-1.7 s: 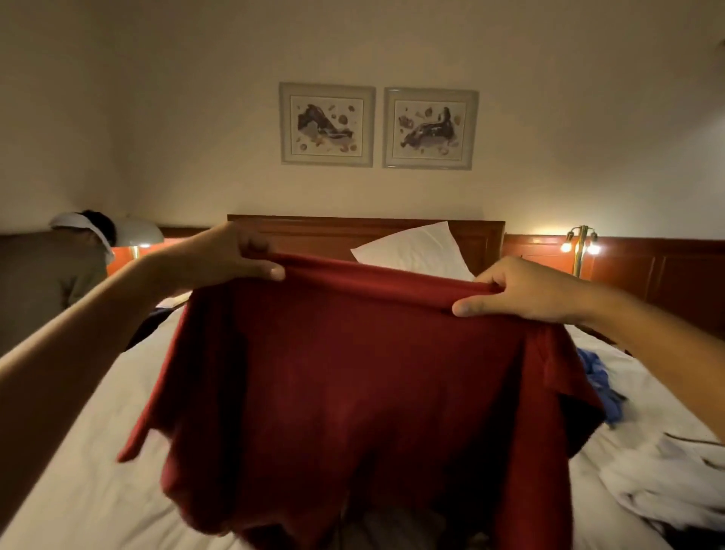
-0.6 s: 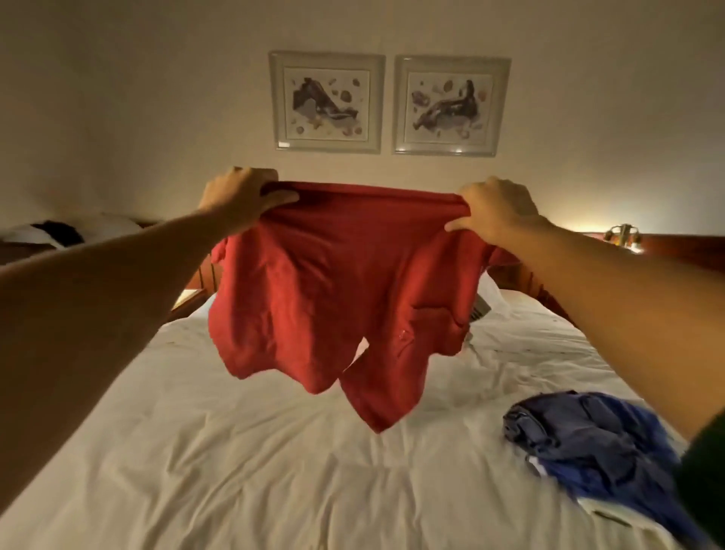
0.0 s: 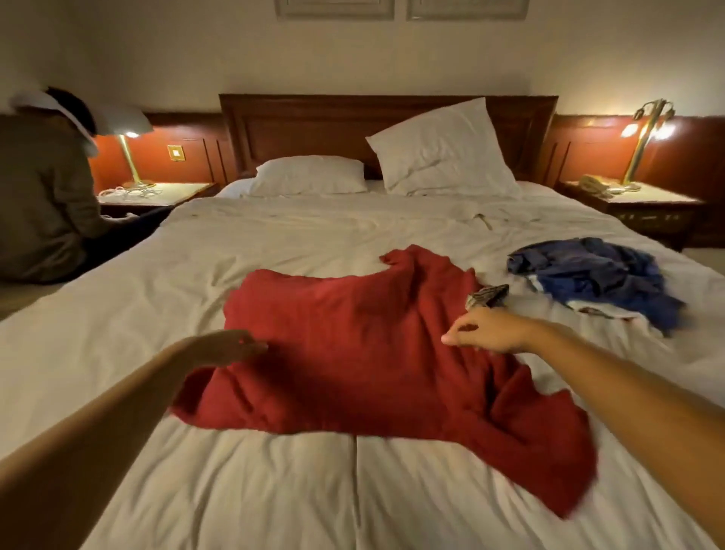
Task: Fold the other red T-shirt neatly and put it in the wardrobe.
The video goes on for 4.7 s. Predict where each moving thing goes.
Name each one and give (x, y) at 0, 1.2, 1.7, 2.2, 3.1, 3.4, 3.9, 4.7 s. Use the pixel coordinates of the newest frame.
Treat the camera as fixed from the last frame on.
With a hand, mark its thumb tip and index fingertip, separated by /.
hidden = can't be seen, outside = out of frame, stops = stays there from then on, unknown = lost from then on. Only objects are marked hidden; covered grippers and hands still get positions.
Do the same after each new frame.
red T-shirt: (368, 352) (376, 367) (386, 365) (383, 360) (390, 354) (394, 363) (395, 370) (393, 364)
left hand: (270, 356)/(246, 354) (340, 399)/(335, 372) (339, 405)/(337, 375) (351, 366)/(340, 342) (342, 380)/(342, 357) (342, 394)/(341, 370) (342, 412)/(345, 384) (340, 412)/(344, 385)
right hand: (435, 341)/(449, 348) (564, 470)/(578, 474) (520, 514)/(536, 507) (467, 315)/(489, 308) (543, 384)/(552, 373) (553, 413)/(560, 400) (506, 526)/(511, 528) (599, 537)/(598, 484)

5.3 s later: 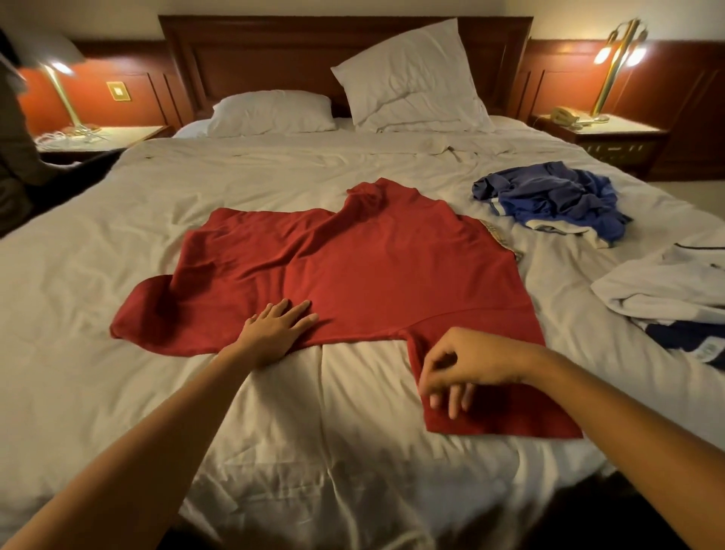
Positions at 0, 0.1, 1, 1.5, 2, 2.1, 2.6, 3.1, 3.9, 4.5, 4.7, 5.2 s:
red T-shirt: (346, 278) (347, 277) (333, 278) (339, 263) (320, 278) (321, 277) (317, 275) (310, 265) (304, 268) (312, 264) stops
left hand: (311, 325)/(311, 306) (290, 310)/(287, 306) (101, 316)/(104, 307) (192, 260)/(165, 260) (200, 247)/(178, 243) (214, 230)/(195, 236) (206, 211)/(186, 205) (212, 209)/(193, 203) (206, 240)/(192, 218) (181, 282)/(177, 261) (159, 300)/(163, 287) (140, 319)/(150, 307)
right hand: (419, 386)/(424, 392) (401, 322)/(401, 327) (356, 312)/(375, 334) (296, 290)/(311, 270) (299, 261)/(311, 242) (301, 257)/(315, 239) (323, 232)/(338, 224) (318, 232)/(329, 220) (316, 236)/(327, 223) (259, 289)/(267, 279) (222, 330)/(224, 328) (289, 315)/(295, 300)

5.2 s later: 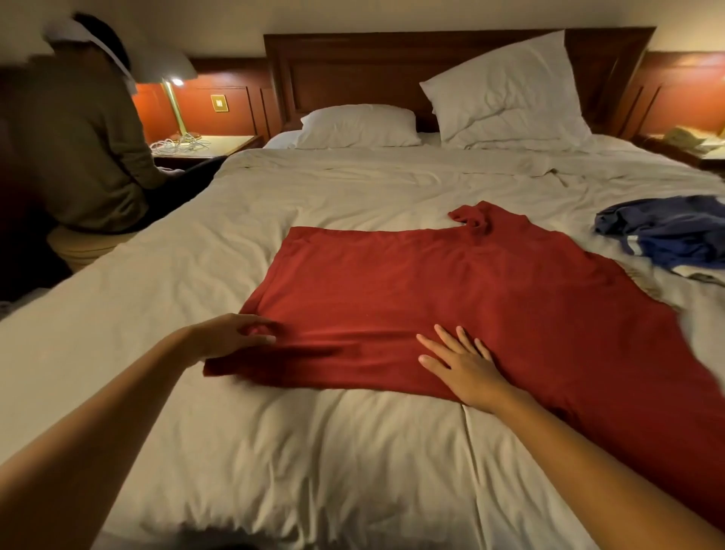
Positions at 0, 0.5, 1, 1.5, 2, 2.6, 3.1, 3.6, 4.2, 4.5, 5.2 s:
red T-shirt: (453, 304) (464, 300) (440, 311) (429, 301) (430, 297) (428, 297) (421, 290) (402, 290) (425, 304) (450, 312) (470, 319)
left hand: (277, 345)/(279, 329) (337, 306)/(313, 291) (398, 282)/(378, 263) (398, 242)/(386, 225) (399, 241)/(388, 225) (399, 241)/(388, 226) (396, 238)/(382, 219) (345, 245)/(341, 231) (380, 302)/(374, 283) (413, 339)/(405, 314) (393, 401)/(396, 385)
right hand: (424, 358)/(417, 336) (442, 359)/(434, 333) (491, 297)/(490, 276) (490, 204)/(496, 200) (488, 197)/(500, 188) (450, 202)/(450, 207) (446, 228)/(453, 221) (424, 258)/(431, 241) (457, 307)/(462, 288) (501, 366)/(498, 336) (569, 438)/(584, 438)

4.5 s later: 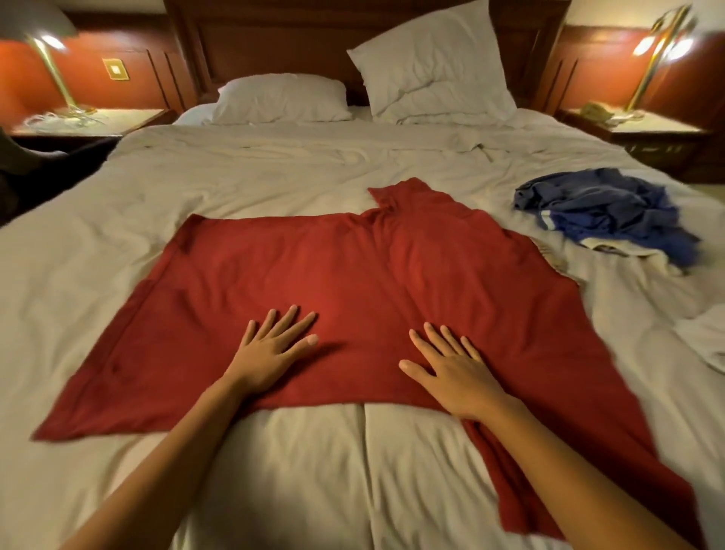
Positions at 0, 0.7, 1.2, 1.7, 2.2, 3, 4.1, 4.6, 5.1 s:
red T-shirt: (357, 306) (368, 316) (368, 287) (363, 272) (360, 275) (357, 291) (361, 309) (364, 308) (373, 309)
left hand: (312, 342)/(313, 310) (285, 418)/(290, 399) (196, 331)/(193, 327) (209, 307)/(198, 299) (201, 290)/(163, 263) (127, 312)/(104, 298) (156, 334)/(140, 339) (370, 318)/(365, 313) (395, 320)/(389, 306)
right hand: (407, 363)/(411, 327) (472, 433)/(486, 433) (471, 305)/(471, 309) (378, 299)/(388, 297) (417, 293)/(427, 276) (546, 312)/(571, 316) (378, 324)/(397, 326) (499, 350)/(502, 330) (482, 345)/(485, 328)

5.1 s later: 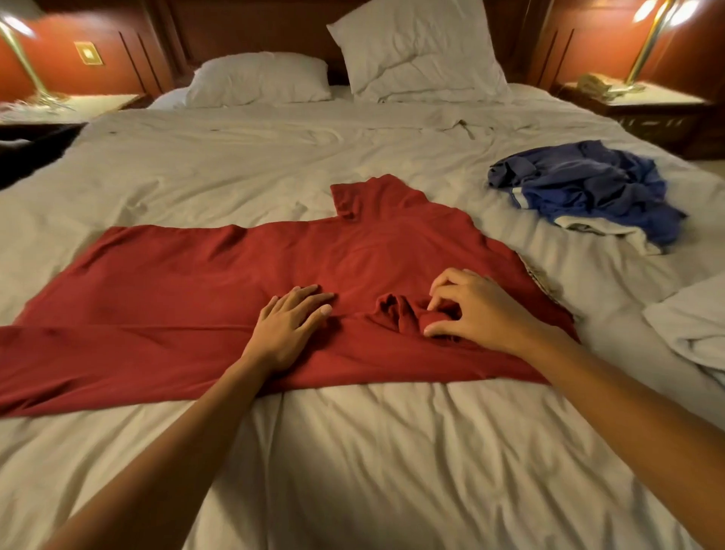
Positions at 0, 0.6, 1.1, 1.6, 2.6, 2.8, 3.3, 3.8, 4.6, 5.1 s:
red T-shirt: (306, 297) (313, 295) (318, 295) (319, 295) (324, 297) (322, 295) (333, 296) (323, 297) stops
left hand: (326, 309)/(334, 293) (326, 310)/(333, 294) (327, 310)/(332, 296) (327, 309)/(332, 296) (395, 250)/(391, 242) (405, 265)/(392, 249) (391, 272)/(389, 268) (403, 301)/(382, 280) (392, 349)/(379, 303) (368, 319)/(355, 291)
right hand: (423, 335)/(430, 315) (473, 279)/(492, 256) (522, 294)/(536, 293) (536, 354)/(539, 331) (471, 229)/(479, 240) (488, 246)/(482, 253) (536, 228)/(504, 260) (485, 307)/(493, 292) (475, 339)/(486, 291) (420, 319)/(424, 290)

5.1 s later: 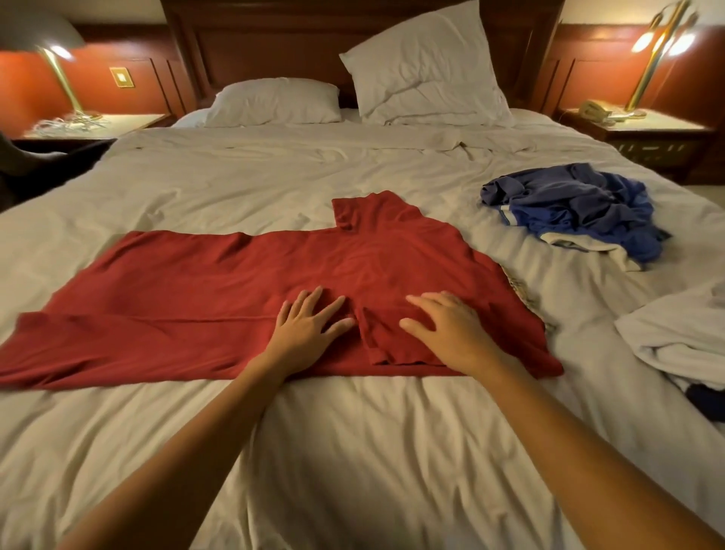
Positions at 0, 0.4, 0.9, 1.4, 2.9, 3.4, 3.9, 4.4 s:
red T-shirt: (317, 297) (314, 299) (302, 295) (298, 296) (279, 327) (276, 327) (283, 324) (286, 336)
left hand: (354, 318)/(346, 294) (266, 333)/(268, 299) (162, 326)/(149, 328) (135, 320)/(124, 320) (172, 354)/(176, 327) (164, 346)/(155, 351) (186, 325)/(184, 306) (247, 271)/(240, 245)
right hand: (402, 320)/(408, 295) (375, 350)/(369, 322) (373, 309)/(386, 318) (374, 310)/(393, 318) (350, 349)/(373, 327) (359, 334)/(382, 351) (338, 312)/(345, 296) (306, 262)/(312, 232)

